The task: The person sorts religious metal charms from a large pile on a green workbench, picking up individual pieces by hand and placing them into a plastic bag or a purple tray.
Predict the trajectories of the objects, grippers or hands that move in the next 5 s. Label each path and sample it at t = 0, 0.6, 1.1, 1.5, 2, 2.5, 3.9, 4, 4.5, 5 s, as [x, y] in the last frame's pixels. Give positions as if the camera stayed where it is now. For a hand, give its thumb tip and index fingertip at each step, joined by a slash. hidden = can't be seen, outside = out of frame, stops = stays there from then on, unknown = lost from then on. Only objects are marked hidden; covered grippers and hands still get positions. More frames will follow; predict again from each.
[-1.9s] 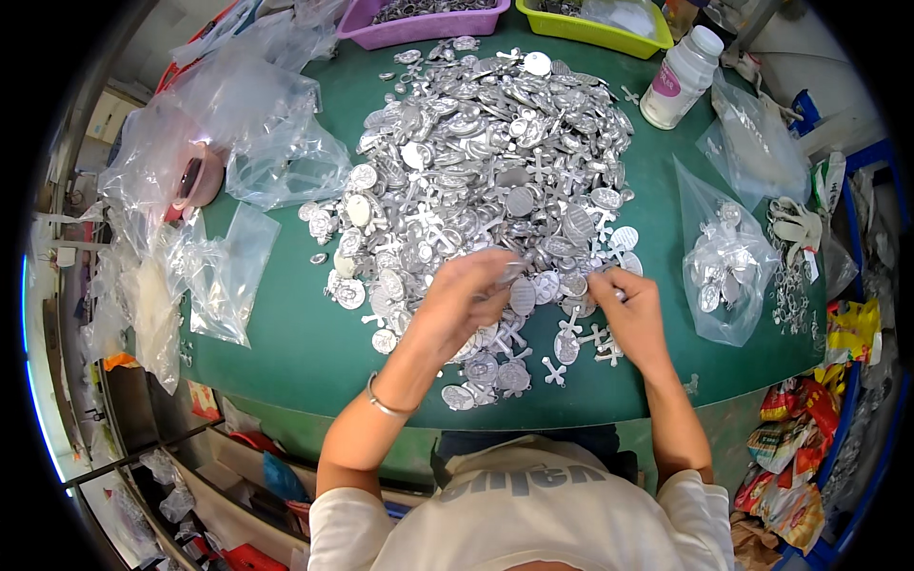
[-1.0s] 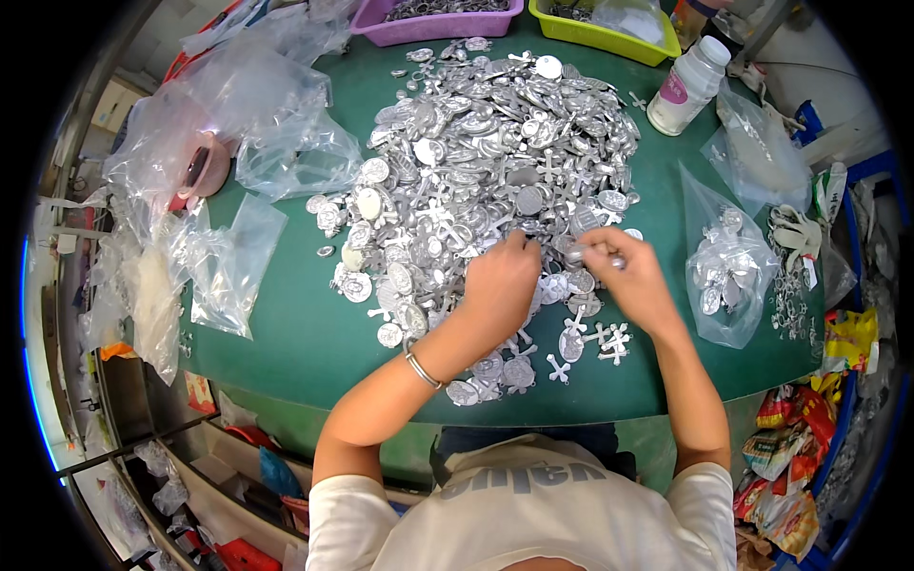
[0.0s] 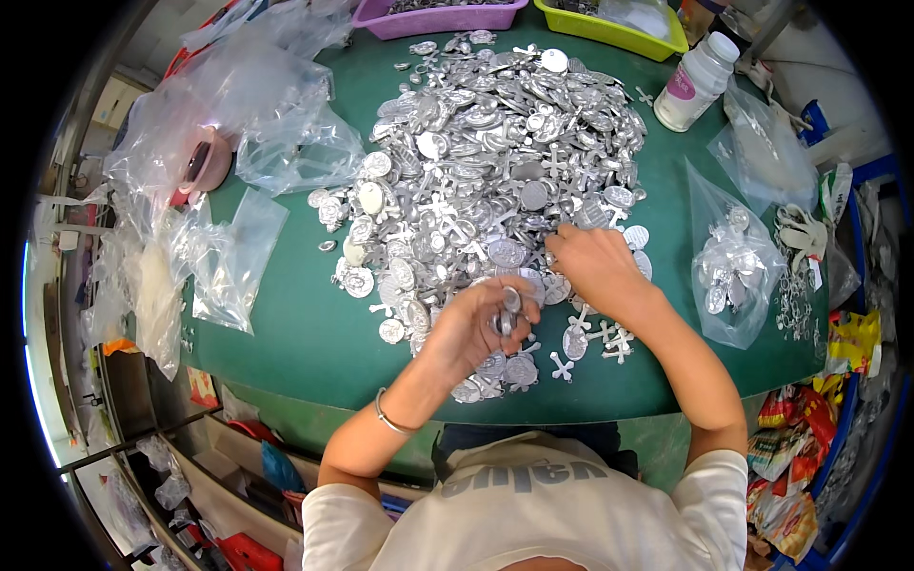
handful of small silver oval medals: [506, 311] [548, 358] [542, 373] [507, 385] hidden hidden [474, 360] [479, 361] [485, 363] [484, 375]
left hand: [505, 287]/[529, 294] [552, 327]/[577, 331] [549, 340]/[566, 347] [509, 339]/[529, 357] [451, 250]/[442, 231] [449, 239]/[446, 225] [482, 328]/[506, 318] [486, 331]/[510, 319] [481, 318]/[507, 322] [482, 334]/[507, 330]
right hand: [568, 263]/[562, 250] [620, 277]/[611, 303] [564, 313]/[562, 284] [565, 335]/[555, 308] [486, 241]/[469, 219] [527, 225]/[520, 212] [479, 250]/[478, 239] [484, 259]/[479, 245] [478, 282]/[475, 273] [467, 281]/[462, 249]

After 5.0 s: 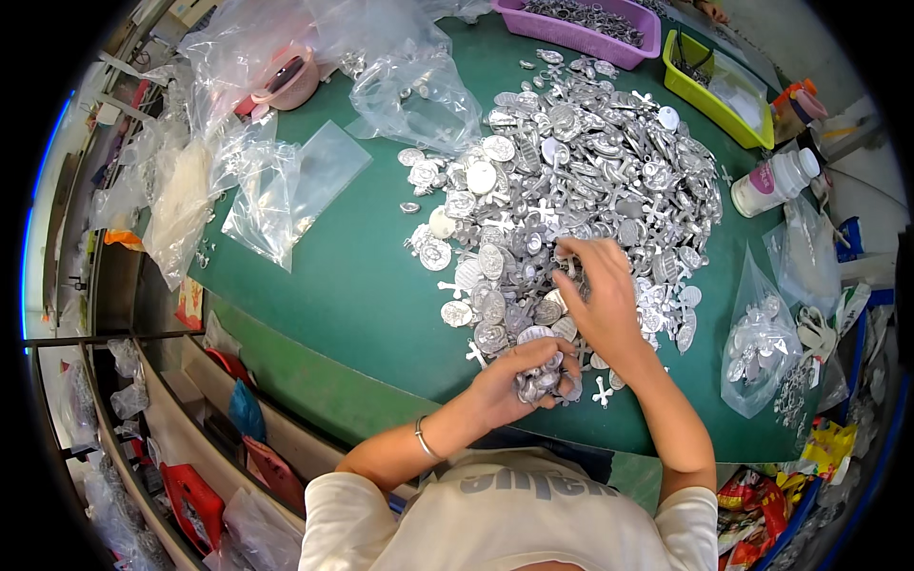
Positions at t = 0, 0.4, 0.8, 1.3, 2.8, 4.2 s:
handful of small silver oval medals: [540, 380] [517, 392] [518, 396] [518, 399] [540, 457] [447, 277]
left hand: [550, 341]/[572, 344] [531, 359]/[545, 366] [528, 359]/[541, 370] [529, 364]/[545, 362] [560, 424]/[577, 441] [436, 225]/[458, 226]
right hand: [551, 288]/[558, 257] [529, 281]/[538, 259] [528, 286]/[533, 272] [548, 287]/[551, 283] [557, 359]/[557, 346] [579, 367]/[577, 345]

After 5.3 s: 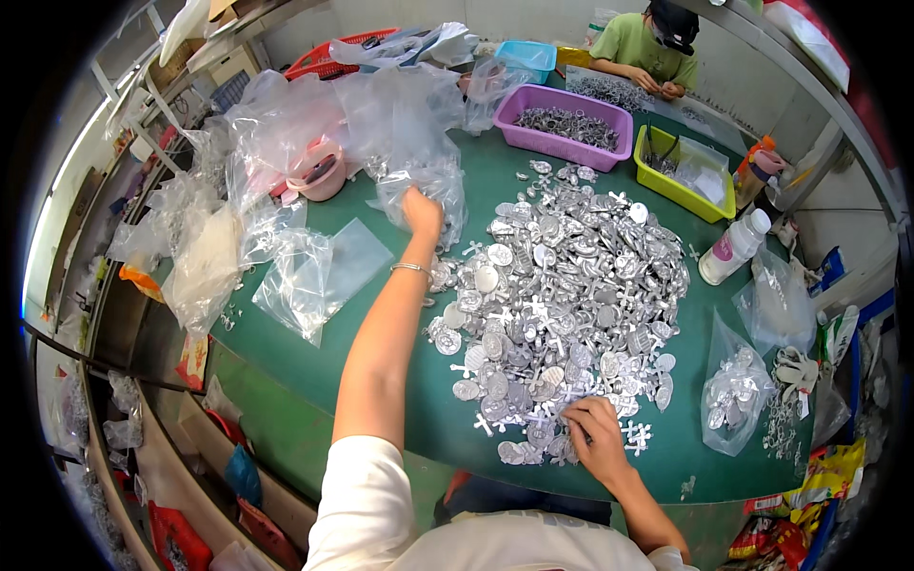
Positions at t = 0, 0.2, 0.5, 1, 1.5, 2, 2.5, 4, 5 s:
clear plastic bag with small medals: [421, 193] [417, 190] [424, 194] [435, 191] [436, 220] stops
left hand: [426, 202]/[418, 184] [425, 195]/[421, 172] [435, 236]/[436, 217] [437, 219]/[439, 214] [527, 413]/[536, 381] [478, 407]/[487, 386] [529, 379]/[551, 359] [515, 390]/[512, 369] [544, 399]/[567, 407]
right hand: [571, 424]/[568, 416] [569, 425]/[566, 417] [552, 442]/[554, 415] [555, 449]/[551, 431] [586, 400]/[604, 369] [525, 446]/[529, 419] [556, 380]/[561, 370] [579, 362]/[596, 358] [547, 429]/[547, 422]

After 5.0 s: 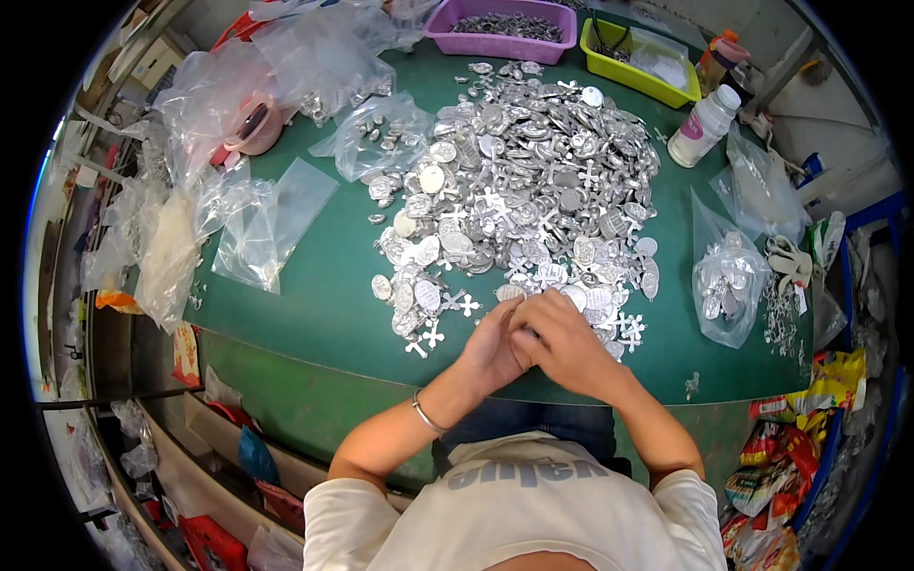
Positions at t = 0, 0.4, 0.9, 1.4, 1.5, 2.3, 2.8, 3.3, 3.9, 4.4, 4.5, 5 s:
handful of small silver oval medals: hidden [550, 333] [552, 289] [552, 245] [540, 254] [550, 330] [548, 342] [543, 346] [539, 341] [513, 317] [522, 318] [534, 333]
left hand: [520, 297]/[546, 303] [556, 297]/[570, 302] [574, 225]/[574, 222] [568, 225]/[570, 224] [550, 234]/[559, 234] [553, 284]/[573, 291] [556, 311]/[574, 306] [549, 319]/[563, 309] [543, 319]/[551, 301] [507, 275]/[525, 273] [513, 277]/[537, 281] [533, 302]/[549, 294]
right hand: [526, 327]/[525, 319] [605, 218]/[602, 205] [597, 218]/[598, 213] [629, 204]/[613, 206] [603, 203]/[602, 209] [565, 298]/[565, 282] [542, 216]/[543, 202] [530, 217]/[532, 207] [533, 217]/[534, 206] [536, 266]/[538, 244] [543, 254]/[552, 224] [561, 314]/[568, 284]

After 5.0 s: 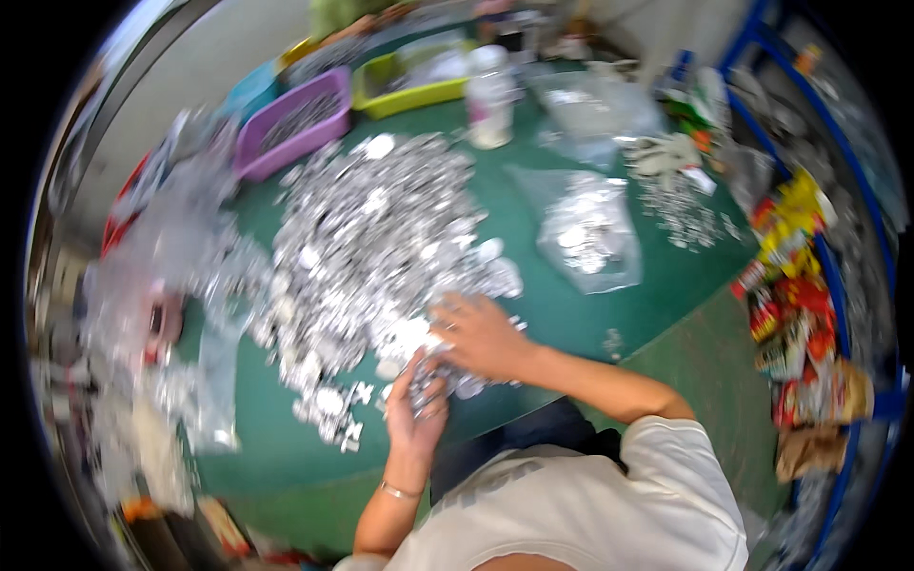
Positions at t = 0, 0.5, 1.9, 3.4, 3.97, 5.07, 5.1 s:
handful of small silver oval medals: [426, 388] [423, 403] [441, 423] [412, 442] [379, 440] hidden hidden
left hand: [408, 364]/[422, 348] [408, 372]/[420, 376] [428, 393]/[445, 390] [394, 410]/[402, 412] [363, 421]/[373, 408] [411, 377]/[404, 353] [413, 374]/[405, 349]
right hand: [444, 357]/[436, 329] [502, 333]/[499, 310] [400, 317]/[389, 287] [484, 377]/[483, 352] [477, 382]/[471, 360] [470, 359]/[454, 343] [468, 353]/[455, 340]

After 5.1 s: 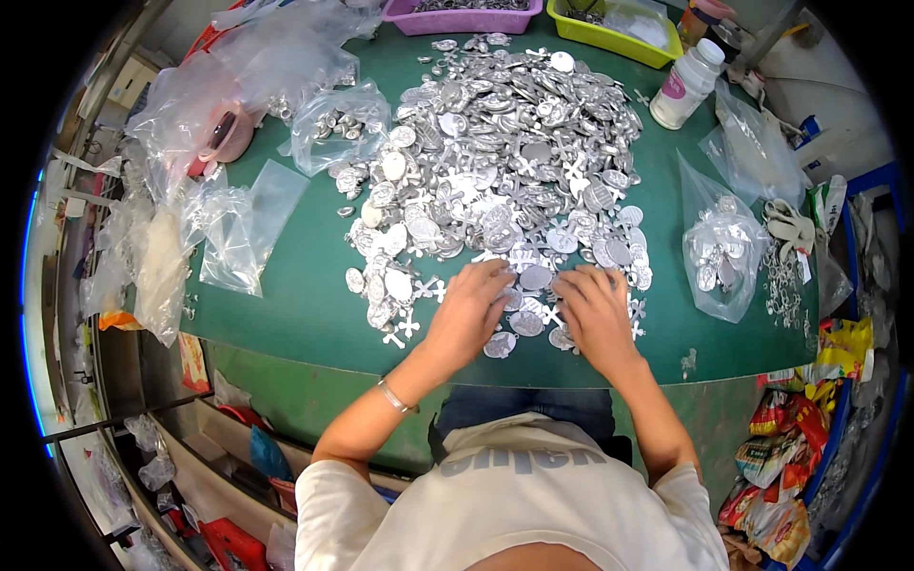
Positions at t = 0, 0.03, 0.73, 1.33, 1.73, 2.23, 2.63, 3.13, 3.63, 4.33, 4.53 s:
bunch of silver cross charms: hidden hidden hidden [626, 299] [638, 329] [639, 315] [658, 312] [648, 315] [642, 315] [675, 313] [678, 319]
few small silver charms: hidden hidden hidden [526, 315] [534, 315] [543, 315] hidden hidden hidden [595, 273] [593, 295]
left hand: [504, 297]/[511, 269] [506, 294]/[514, 265] [510, 263]/[511, 251] [535, 312]/[541, 300] [544, 322]/[545, 309] [560, 300]/[564, 300] [591, 328]/[589, 310] [593, 319]/[603, 293] [588, 297]/[597, 281] [612, 274]/[611, 270] [611, 269]/[612, 271]
right hand: [569, 308]/[565, 285] [571, 301]/[567, 283] [563, 311]/[566, 283] [633, 286]/[629, 275] [629, 333]/[643, 321] [627, 326]/[647, 310] [656, 309]/[653, 313] [636, 307]/[637, 295] [624, 309]/[637, 299] [676, 294]/[674, 296] [687, 289]/[682, 291]

